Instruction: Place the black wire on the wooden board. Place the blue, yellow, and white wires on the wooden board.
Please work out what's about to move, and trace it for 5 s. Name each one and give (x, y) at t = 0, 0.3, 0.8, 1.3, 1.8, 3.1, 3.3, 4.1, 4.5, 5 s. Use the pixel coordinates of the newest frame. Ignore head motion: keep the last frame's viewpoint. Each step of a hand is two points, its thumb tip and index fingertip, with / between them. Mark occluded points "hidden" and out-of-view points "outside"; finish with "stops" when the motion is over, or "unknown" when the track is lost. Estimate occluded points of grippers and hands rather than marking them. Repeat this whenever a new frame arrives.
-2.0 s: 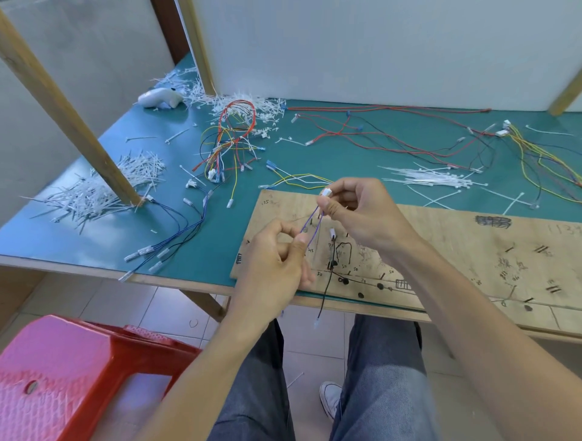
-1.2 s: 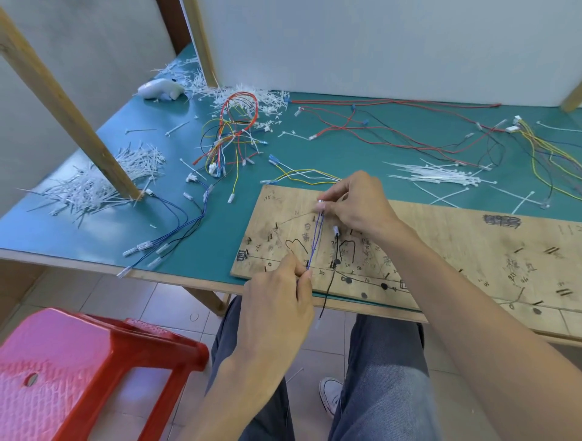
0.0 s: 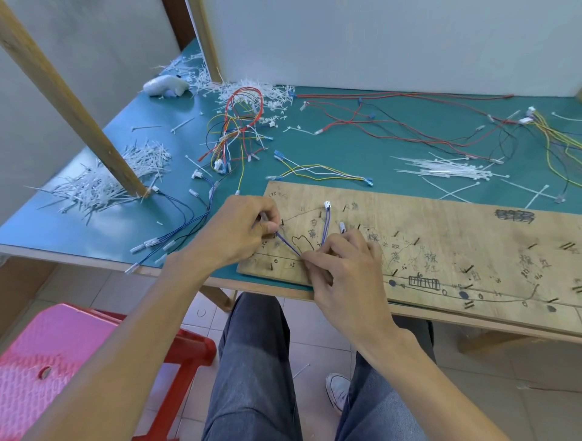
blue wire pair with white connectors: (294, 250) (294, 253) (312, 261) (311, 261) (324, 244) stops
yellow and white wire pair: (315, 170) (315, 170) (315, 170) (338, 157) (343, 83) (310, 246) (307, 247) (299, 256) (315, 251) (314, 246)
left hand: (273, 226)/(275, 230) (270, 231)/(276, 231) (264, 229)/(285, 221) (258, 223)/(281, 215) (276, 152)/(273, 139) (292, 260)/(296, 277) (305, 253)/(305, 262) (303, 270)/(306, 271) (310, 274)/(305, 283) (282, 280)/(303, 284)
right hand: (311, 259)/(303, 259) (307, 257)/(298, 258) (361, 175)/(362, 171) (375, 161)/(372, 164) (383, 89)/(386, 72) (318, 195)/(327, 197) (313, 204)/(322, 200) (304, 235)/(292, 219) (315, 279)/(306, 276) (308, 276)/(302, 273)

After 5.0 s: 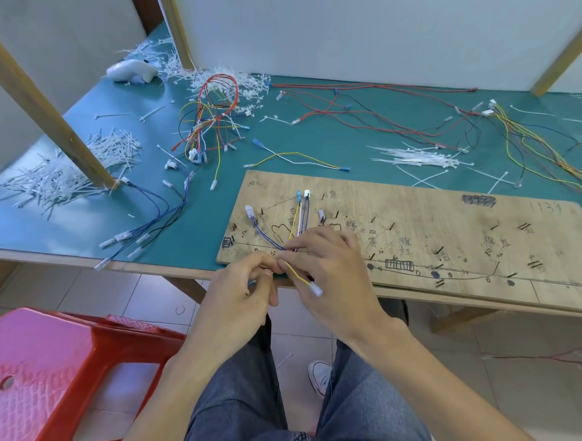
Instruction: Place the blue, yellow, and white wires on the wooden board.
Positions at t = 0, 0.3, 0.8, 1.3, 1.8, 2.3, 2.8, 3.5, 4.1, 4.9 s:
yellow and white wire pair: (295, 232) (294, 248) (298, 234) (295, 240) (296, 241) (297, 241) (296, 242) (295, 244) (296, 251) (295, 230)
left hand: (263, 269)/(284, 271) (256, 254)/(256, 253) (295, 268)/(308, 253) (301, 289)/(308, 248) (301, 290)/(313, 252) (303, 288)/(317, 253) (306, 287)/(321, 255) (305, 288)/(317, 253) (269, 270)/(268, 267) (253, 218)/(258, 217)
right hand: (289, 264)/(283, 261) (299, 272)/(295, 268) (325, 265)/(322, 255) (329, 255)/(331, 252) (318, 225)/(324, 207) (314, 218)/(319, 208) (317, 211)/(321, 211) (313, 210)/(317, 207) (318, 250)/(317, 245) (285, 246)/(280, 243)

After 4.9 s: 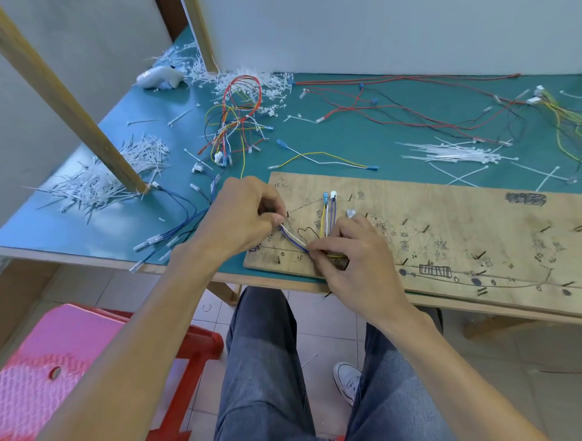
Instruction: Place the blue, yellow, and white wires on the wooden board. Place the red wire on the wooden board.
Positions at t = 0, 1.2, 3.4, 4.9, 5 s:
yellow and white wire pair: (321, 232) (317, 250) (318, 241) stops
long single red wire: (405, 78) (405, 78) outside (451, 297) (430, 297)
left hand: (278, 220)/(284, 220) (319, 255)/(322, 251) (317, 223)/(310, 226) (298, 217)/(293, 249) (311, 220)/(305, 246)
right hand: (312, 249)/(307, 247) (341, 251)/(343, 250) (462, 2)/outside (490, 311)/(464, 267) (397, 281)/(390, 272)

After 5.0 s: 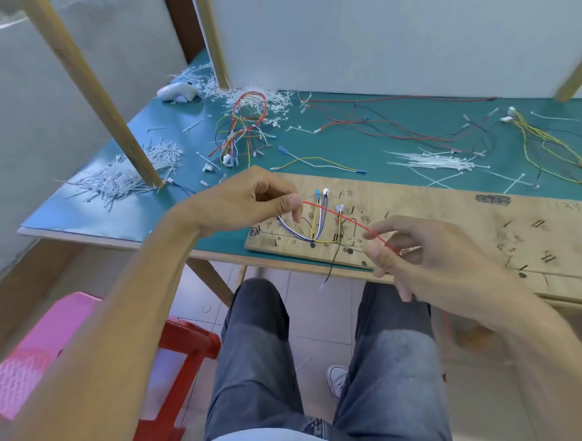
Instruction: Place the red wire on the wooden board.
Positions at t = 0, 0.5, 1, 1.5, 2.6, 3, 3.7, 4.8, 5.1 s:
long single red wire: (380, 239) (330, 235) (322, 236) (324, 240) (396, 246) (410, 245) (392, 247) (411, 244) (422, 249)
left hand: (301, 200)/(296, 224) (258, 215)/(261, 212) (256, 216)/(260, 211) (257, 219)/(262, 216) (307, 281)/(326, 251) (302, 284)/(327, 246) (309, 275)/(324, 243) (366, 274)/(384, 244) (379, 273)/(403, 251)
right hand: (366, 244)/(364, 242) (337, 241)/(338, 249) (331, 242)/(327, 243) (331, 247)/(328, 246) (415, 250)/(421, 254) (453, 249)/(453, 248) (461, 268)/(454, 263) (454, 266)/(452, 259) (463, 267)/(453, 263)

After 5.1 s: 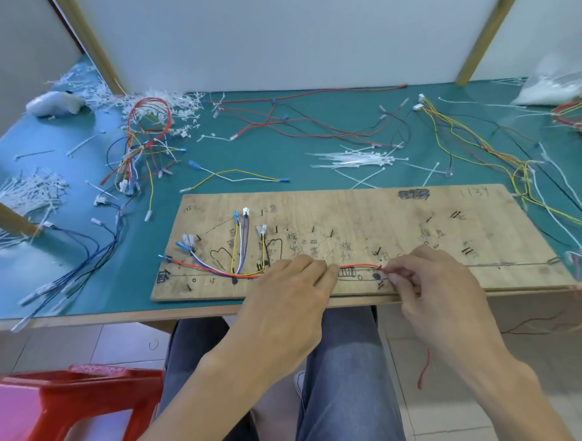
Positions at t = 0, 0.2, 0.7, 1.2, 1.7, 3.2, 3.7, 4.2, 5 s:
long single red wire: (350, 266) (355, 264) (355, 255) (355, 241) (349, 239) (351, 264) stops
red wire with brown leads and connectors: (311, 121) (311, 121) (311, 121) (298, 132) (302, 111) (291, 108) (277, 139) (268, 151) (261, 209)
left hand: (310, 301)/(333, 269) (311, 298)/(343, 263) (317, 257)/(330, 258) (326, 257)/(337, 254) (320, 257)/(331, 252) outside/(296, 16) (260, 12)/(271, 39) (263, 131)/(250, 144) (244, 264)/(249, 217)
right hand: (393, 274)/(384, 272) (394, 272)/(374, 260) (353, 172)/(347, 176) (298, 139)/(305, 137) (315, 108)/(309, 99) (310, 158)/(325, 138) (348, 141)/(296, 159) (402, 85)/(393, 146) (232, 308)/(217, 244)

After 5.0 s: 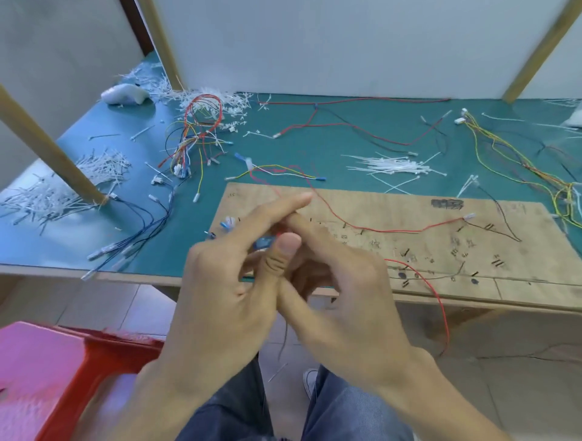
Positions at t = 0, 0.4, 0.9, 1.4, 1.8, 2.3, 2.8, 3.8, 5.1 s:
red wire with brown leads and connectors: (314, 191) (310, 144) (337, 187) (366, 238) (375, 248) (373, 234) (318, 195) (309, 229) (304, 274)
left hand: (296, 234)/(303, 197) (239, 260)/(245, 255) (211, 266)/(213, 267) (230, 251)/(227, 252) (223, 265)/(224, 256) (285, 290)/(289, 260) (291, 283)/(289, 261) (283, 291)/(285, 275) (273, 293)/(288, 267)
right hand: (276, 274)/(272, 217) (271, 213)/(256, 198) (308, 192)/(293, 190) (326, 225)/(319, 221) (337, 239)/(330, 236) (332, 235)/(344, 234) (310, 208)/(314, 206) (279, 250)/(278, 245) (328, 286)/(321, 276)

